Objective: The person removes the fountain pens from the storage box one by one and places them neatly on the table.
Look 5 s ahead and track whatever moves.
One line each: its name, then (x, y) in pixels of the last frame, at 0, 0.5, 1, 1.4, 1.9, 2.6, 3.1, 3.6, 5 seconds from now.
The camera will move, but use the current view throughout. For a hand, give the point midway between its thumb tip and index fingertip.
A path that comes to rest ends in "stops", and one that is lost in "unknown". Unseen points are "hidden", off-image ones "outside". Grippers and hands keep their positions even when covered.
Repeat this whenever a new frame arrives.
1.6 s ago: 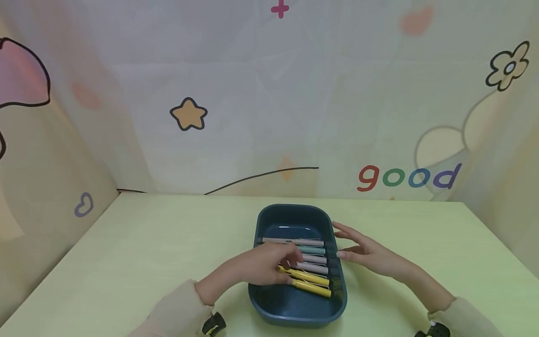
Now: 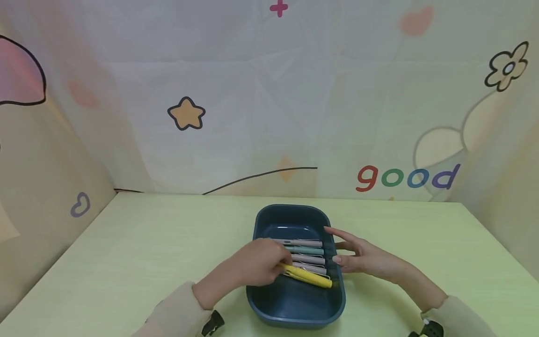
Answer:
yellow fountain pen: (296, 272) (280, 248) (249, 230) (230, 220) (223, 219) (219, 223) stops
left hand: (289, 260) (272, 243) (244, 229) (228, 220) (223, 217) (220, 219) (222, 221) (222, 223) (262, 240)

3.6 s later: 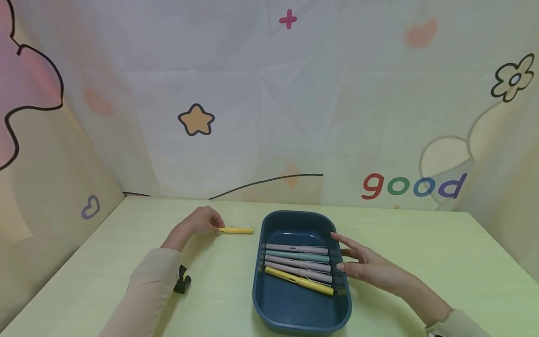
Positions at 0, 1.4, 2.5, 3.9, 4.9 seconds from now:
yellow fountain pen: (299, 281) (299, 281) (300, 281) (302, 272) (240, 231)
left hand: (228, 227) (269, 245) (301, 271) (298, 263) (240, 229)

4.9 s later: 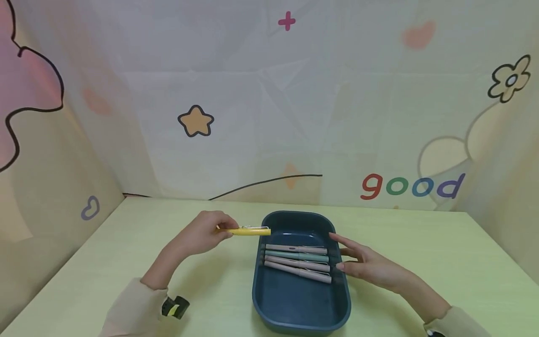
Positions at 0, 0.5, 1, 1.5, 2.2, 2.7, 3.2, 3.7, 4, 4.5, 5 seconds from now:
yellow fountain pen: (239, 231) (223, 232) (223, 237) (222, 240) (222, 244) stops
left hand: (240, 229) (225, 230) (226, 233) (225, 235) (225, 240) (225, 240) (225, 237) (238, 232) (258, 236) (288, 251) (301, 261)

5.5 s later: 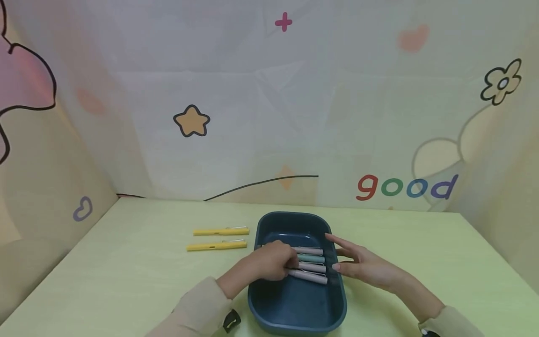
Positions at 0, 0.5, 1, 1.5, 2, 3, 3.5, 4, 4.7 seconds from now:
pale lilac fountain pen: (295, 273) (294, 276) (295, 277) (299, 272) (290, 254) (239, 241) (219, 245) (208, 253) (209, 257)
left hand: (293, 262) (291, 266) (293, 269) (295, 264) (287, 247) (240, 240) (222, 243) (215, 249) (218, 251)

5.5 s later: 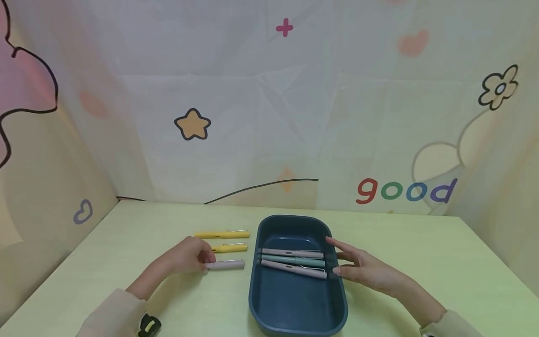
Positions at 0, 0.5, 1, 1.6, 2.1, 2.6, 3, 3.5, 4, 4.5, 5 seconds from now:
pale lilac fountain pen: (294, 269) (294, 269) (294, 269) (294, 269) (294, 269) (294, 269) (296, 269) (295, 275) (296, 275) (298, 269) (297, 256)
left hand: (218, 261) (218, 262) (221, 254) (252, 247) (283, 252) (294, 256) (294, 259) (290, 263) (290, 264) (290, 261) (289, 251)

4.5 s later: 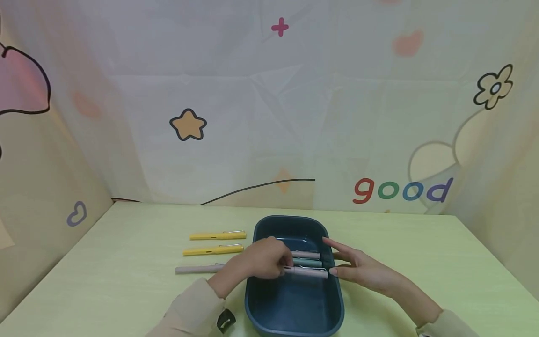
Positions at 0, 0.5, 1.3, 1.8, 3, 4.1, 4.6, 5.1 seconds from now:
pale lilac fountain pen: (294, 271) (293, 257) (262, 245) (234, 250) (204, 282) (204, 287) stops
left hand: (287, 261) (286, 252) (257, 245) (232, 250) (204, 278) (206, 282) stops

